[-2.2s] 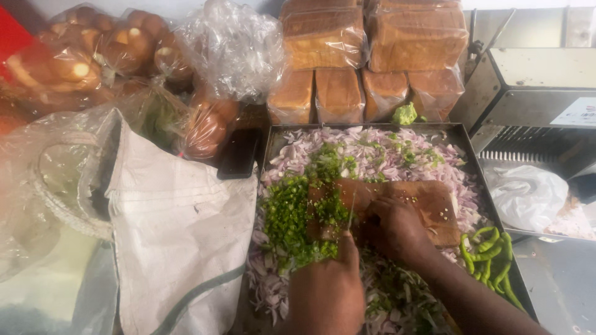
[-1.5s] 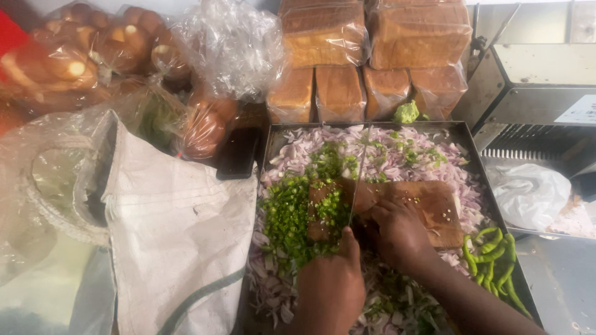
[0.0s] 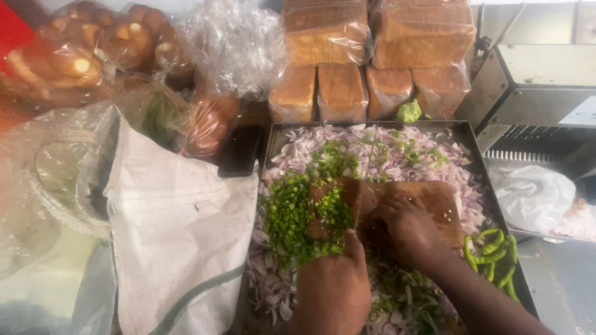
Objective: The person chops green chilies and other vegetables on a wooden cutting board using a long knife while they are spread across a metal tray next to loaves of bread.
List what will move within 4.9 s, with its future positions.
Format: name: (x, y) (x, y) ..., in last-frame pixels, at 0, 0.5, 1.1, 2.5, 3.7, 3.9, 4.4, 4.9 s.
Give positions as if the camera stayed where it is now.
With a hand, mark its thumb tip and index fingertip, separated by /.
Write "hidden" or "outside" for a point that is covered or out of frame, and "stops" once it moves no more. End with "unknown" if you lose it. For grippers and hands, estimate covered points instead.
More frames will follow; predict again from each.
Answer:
long knife with wooden handle: (361, 191) (370, 186) (313, 184) (366, 198) (311, 173) (314, 176) (315, 174) (306, 176)
bunch of light green chilies: hidden hidden hidden (558, 266) (363, 211) (356, 212) (376, 221) (376, 221)
left hand: (351, 265)/(344, 222) (359, 261)/(354, 215) (316, 266)/(304, 227) (340, 298)/(326, 272) (319, 274)/(301, 252) (323, 275)/(307, 253) (318, 294)/(303, 271) (318, 291)/(312, 276)
right hand: (372, 231)/(368, 216) (376, 233)/(369, 216) (516, 215)/(512, 203) (560, 271)/(564, 265) (369, 210)/(364, 192) (361, 218)/(352, 200) outside/(595, 287) (541, 301)/(538, 295)

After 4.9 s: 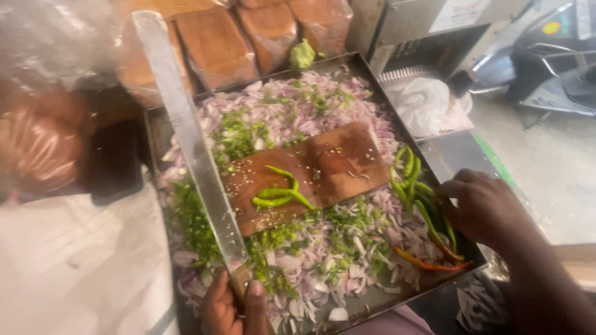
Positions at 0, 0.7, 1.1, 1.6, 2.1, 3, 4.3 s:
long knife with wooden handle: (197, 164) (199, 152) (213, 157) (233, 193) (237, 187) (242, 170) (248, 163)
bunch of light green chilies: (282, 192) (260, 187) (261, 188) (253, 186) (256, 186) (261, 186) (265, 182)
left hand: (255, 282)/(245, 267) (244, 279)/(211, 270) (255, 276)/(225, 260) (256, 296)/(232, 245) (259, 274)/(236, 227) (268, 265)/(244, 224) (275, 261)/(248, 214)
right hand: (440, 203)/(437, 198) (268, 204)/(262, 174) (274, 203)/(266, 182) (269, 201)/(261, 186) (272, 199)/(263, 188) (272, 203)/(264, 190) (281, 199)/(271, 179)

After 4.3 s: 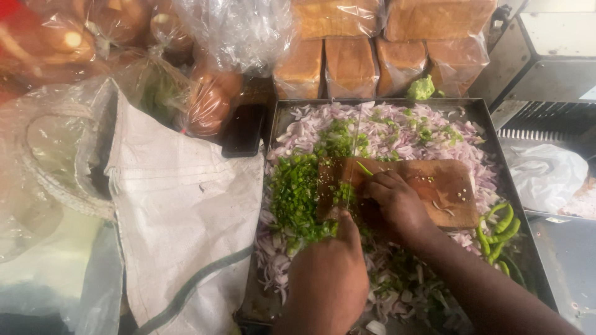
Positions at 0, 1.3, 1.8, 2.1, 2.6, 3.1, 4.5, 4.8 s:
left hand: (348, 257)/(337, 209) (354, 242)/(343, 197) (353, 253)/(343, 206) (354, 245)/(343, 201) (352, 251)/(342, 206) (347, 257)/(336, 208) (353, 242)/(344, 197) (357, 247)/(346, 200)

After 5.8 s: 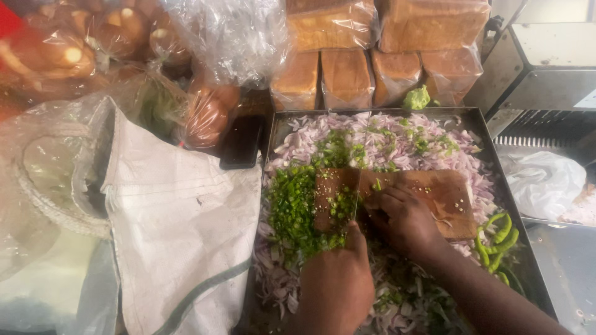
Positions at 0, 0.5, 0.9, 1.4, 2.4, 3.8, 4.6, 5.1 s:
long knife with wooden handle: (359, 181) (359, 181) (358, 177) (360, 181) (356, 168) (362, 170) (364, 185) (361, 184)
left hand: (356, 268)/(347, 220) (352, 270)/(344, 220) (355, 265)/(347, 219) (352, 267)/(345, 221) (355, 246)/(345, 201) (355, 261)/(347, 213) (356, 265)/(349, 220) (354, 259)/(349, 214)

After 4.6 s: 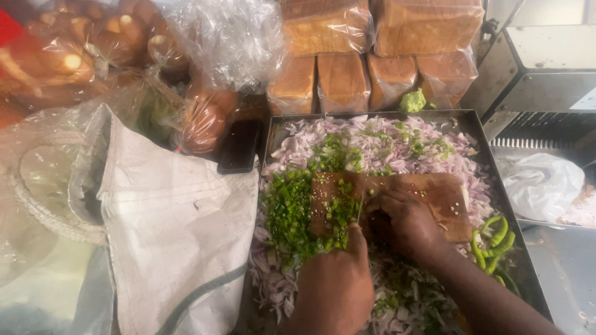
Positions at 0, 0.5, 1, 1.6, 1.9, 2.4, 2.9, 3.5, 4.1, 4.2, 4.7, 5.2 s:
long knife with wooden handle: (363, 188) (360, 187) (363, 173) (361, 168) (360, 170) (359, 186) (358, 187) (360, 189) (361, 184) (360, 172) (367, 186) (367, 180)
left hand: (355, 268)/(348, 223) (353, 262)/(349, 217) (356, 253)/(347, 210) (354, 257)/(347, 207) (353, 253)/(347, 206) (353, 263)/(348, 220) (348, 266)/(344, 222) (351, 265)/(345, 225) (348, 266)/(347, 220) (355, 260)/(350, 218) (354, 264)/(349, 223) (354, 266)/(349, 220)

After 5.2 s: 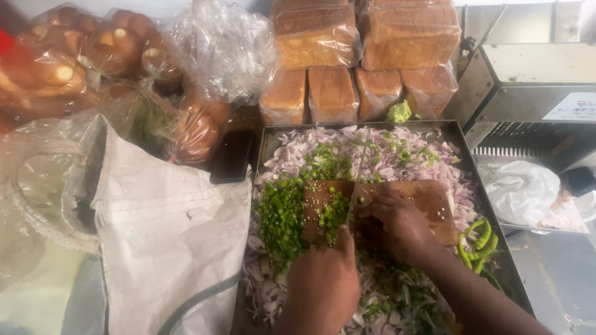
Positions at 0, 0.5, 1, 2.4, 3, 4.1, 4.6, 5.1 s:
long knife with wooden handle: (356, 186) (359, 176) (361, 191) (364, 183) (368, 199) (360, 208) (371, 217) (352, 223)
bunch of dark green chilies: (491, 280) (491, 280) (491, 280) (491, 280) (491, 280) (511, 294) (488, 246) (420, 214)
left hand: (344, 270)/(340, 225) (348, 265)/(344, 223) (349, 272)/(343, 227) (352, 266)/(347, 220) (354, 288)/(343, 252) (339, 309)/(325, 281) (359, 308)/(344, 269) (323, 319)/(314, 283)
right hand: (366, 226)/(362, 213) (367, 228)/(366, 214) (366, 227)/(365, 216) (374, 231)/(364, 216) (541, 226)/(533, 209) (498, 302)/(509, 298) (488, 241)/(477, 224) (421, 214)/(414, 215)

